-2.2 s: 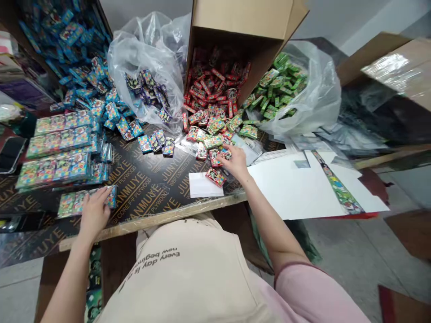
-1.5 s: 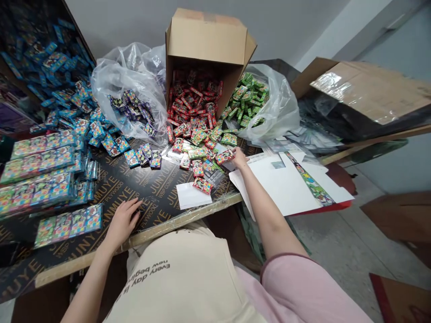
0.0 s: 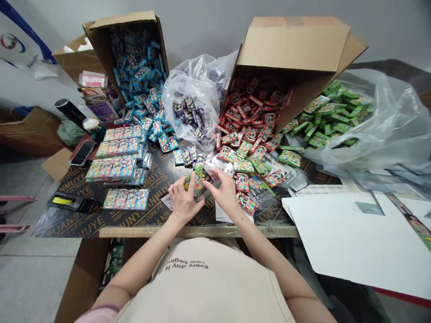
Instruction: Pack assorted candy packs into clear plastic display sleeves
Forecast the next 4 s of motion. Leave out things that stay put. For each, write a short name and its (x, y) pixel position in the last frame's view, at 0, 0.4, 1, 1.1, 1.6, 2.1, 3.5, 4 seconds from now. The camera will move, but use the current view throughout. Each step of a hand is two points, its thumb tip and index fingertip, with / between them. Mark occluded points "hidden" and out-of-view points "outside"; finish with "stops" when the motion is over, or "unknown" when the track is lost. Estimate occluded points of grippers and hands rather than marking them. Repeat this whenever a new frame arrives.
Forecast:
clear sleeve with printed card: (191, 186) (193, 203) (187, 204) (189, 205) (190, 205) (191, 200) (197, 203) (198, 204)
left hand: (202, 196)/(193, 174) (201, 218)/(207, 197) (192, 195)/(196, 197) (191, 193)/(196, 197) (194, 212)/(203, 200) (193, 194)/(195, 198) (188, 181)/(197, 182) (191, 185)/(187, 178)
right hand: (205, 179)/(208, 173) (201, 192)/(203, 194) (206, 187)/(209, 165) (204, 187)/(205, 167) (197, 204)/(203, 197) (198, 186)/(212, 160) (216, 177)/(202, 184) (207, 180)/(206, 183)

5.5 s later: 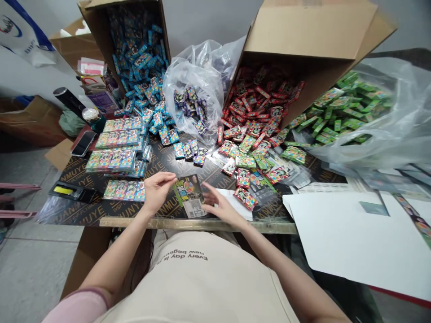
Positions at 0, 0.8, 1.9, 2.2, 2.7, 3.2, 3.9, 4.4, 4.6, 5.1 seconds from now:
clear sleeve with printed card: (191, 196) (171, 188) (176, 196) (176, 196) (177, 194) (174, 187) (167, 184) (165, 183) (170, 184) (176, 181)
blue candy pack: (179, 151) (175, 150) (176, 169) (190, 178) (204, 182) hidden hidden hidden hidden hidden
purple candy pack: (200, 157) (200, 157) (200, 157) (200, 157) (200, 157) (200, 157) (205, 165) (203, 162) (199, 162) (193, 172)
left hand: (176, 178)/(176, 178) (187, 199)/(186, 179) (186, 181)/(183, 181) (192, 188)/(188, 190) (187, 203)/(188, 174) (185, 196)/(179, 165) (178, 191)/(172, 163) (178, 190)/(170, 163) (181, 192)/(174, 163) (186, 193)/(174, 163)
right hand: (203, 203)/(203, 182) (180, 158)/(173, 143) (194, 184)/(195, 159) (194, 194)/(191, 165) (205, 192)/(201, 173) (199, 187)/(197, 167) (205, 175)/(202, 153) (201, 171)/(195, 148) (201, 173)/(203, 147) (198, 186)/(199, 160)

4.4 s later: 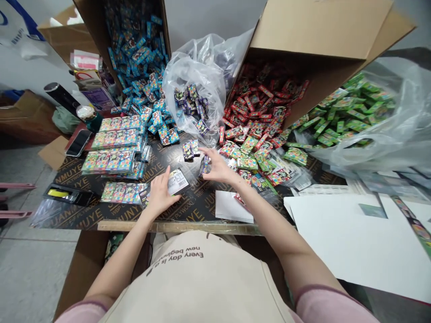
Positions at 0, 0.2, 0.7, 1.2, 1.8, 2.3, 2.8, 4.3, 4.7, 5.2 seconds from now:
clear sleeve with printed card: (166, 187) (171, 188) (177, 185) (178, 188) (176, 190) (177, 189) (169, 188) (165, 187) (166, 189) (177, 183)
purple candy pack: (205, 165) (201, 166) (194, 176) hidden hidden hidden hidden hidden hidden hidden
red candy pack: hidden hidden hidden (226, 151) (202, 185) hidden hidden hidden hidden hidden
green candy pack: (247, 163) (247, 163) (247, 163) (247, 163) (247, 163) (236, 165) (207, 181) (199, 178) (204, 175) (191, 172)
left hand: (178, 194)/(171, 166) (182, 196)/(175, 166) (187, 197)/(174, 166) (188, 198)/(178, 168) (186, 199)/(181, 167) (186, 198)/(179, 167) (181, 196)/(171, 166) (176, 194)/(168, 166) (177, 196)/(172, 167) (187, 193)/(175, 163)
right hand: (202, 174)/(197, 150) (203, 178)/(206, 150) (201, 192)/(201, 164) (222, 155)/(225, 137) (200, 200)/(191, 170) (236, 166)/(239, 149) (212, 185)/(201, 174) (200, 189)/(199, 164) (203, 186)/(206, 160) (203, 184)/(209, 158)

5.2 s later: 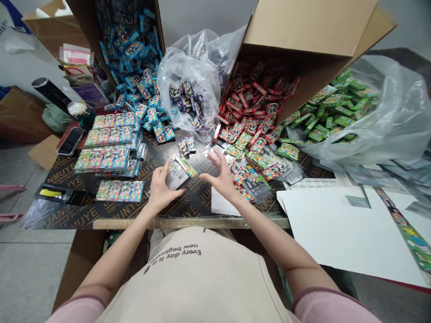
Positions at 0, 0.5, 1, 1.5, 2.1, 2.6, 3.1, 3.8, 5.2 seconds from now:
clear sleeve with printed card: (173, 179) (195, 194) (193, 195) (196, 195) (197, 197) (201, 199) (201, 198) (200, 196) (184, 192)
green candy pack: (187, 167) (193, 174) (193, 175) (198, 177) (199, 180) (205, 183) (210, 182) (207, 180) hidden
red candy pack: (244, 193) (244, 193) (244, 193) (244, 193) (244, 193) (244, 193) (239, 191) (216, 194) (216, 194)
small white paper slip: (228, 203) (228, 203) (228, 203) (228, 203) (228, 203) (228, 203) (228, 203) (221, 197) (218, 198)
left hand: (183, 189)/(170, 159) (182, 172)/(190, 173) (185, 172)/(184, 167) (190, 174)/(189, 175) (197, 181)/(193, 180) (198, 186)/(196, 186) (192, 184)/(200, 182) (190, 184)/(200, 180) (175, 180)/(177, 170)
right hand: (199, 179)/(205, 153) (202, 168)/(207, 163) (209, 166)/(205, 163) (208, 173)/(204, 173) (204, 180)/(204, 180) (209, 182)/(206, 184) (235, 194)/(239, 178) (231, 184)/(227, 180) (218, 173)/(216, 173)

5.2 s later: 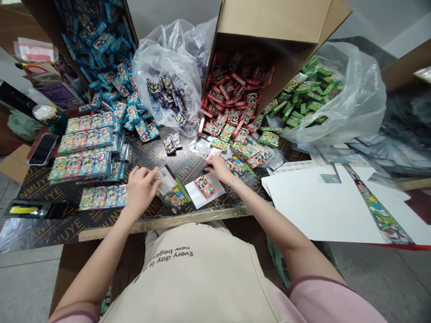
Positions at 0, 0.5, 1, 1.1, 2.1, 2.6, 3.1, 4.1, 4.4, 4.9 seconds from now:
clear sleeve with printed card: (172, 190) (154, 194) (178, 192) (178, 193) (185, 196) (184, 196) (185, 197) (186, 198) (186, 198) (93, 199)
blue candy pack: hidden hidden (176, 170) (178, 171) (188, 179) (186, 180) (188, 178) (184, 182) (183, 183) hidden
left hand: (162, 179)/(163, 169) (167, 210)/(179, 193) (169, 177)/(171, 174) (171, 177)/(172, 173) (181, 179)/(183, 181) (184, 184)/(184, 183) (183, 182)/(191, 178) (188, 181)/(180, 187) (190, 185)/(183, 176) (111, 205)/(115, 192)
right hand: (205, 167)/(204, 167) (213, 175)/(207, 175) (194, 160)/(199, 163) (187, 161)/(193, 163) (193, 174)/(203, 157) (197, 183)/(201, 168) (189, 165)/(195, 166) (186, 180)/(192, 177) (182, 178)/(187, 172) (202, 189)/(202, 171)

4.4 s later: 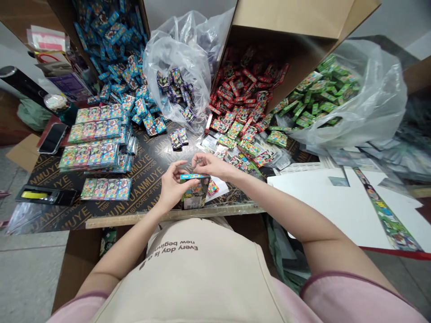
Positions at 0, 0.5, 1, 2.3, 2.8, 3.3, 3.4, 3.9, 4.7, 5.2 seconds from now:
clear sleeve with printed card: (195, 191) (102, 188) (103, 191) (94, 186) (98, 186) stops
red candy pack: (212, 188) (208, 181) (205, 161) (200, 162) (200, 162) hidden hidden hidden hidden hidden
clear sleeve with printed card: hidden hidden hidden (250, 133) (169, 171) (177, 193) (183, 177) (178, 186) (173, 185) (177, 187)
left hand: (198, 180)/(191, 171) (119, 195)/(123, 182) (120, 196)/(111, 185) (144, 178)/(123, 163) (160, 166)/(182, 160) unknown
right hand: (191, 172)/(195, 167) (207, 185)/(208, 167) (208, 160)/(210, 149) (270, 146)/(268, 154) (189, 177)/(195, 165) (182, 184)/(179, 173) (189, 171)/(192, 170) (184, 180)/(194, 162) (182, 178)/(188, 160) (182, 196)/(181, 177)

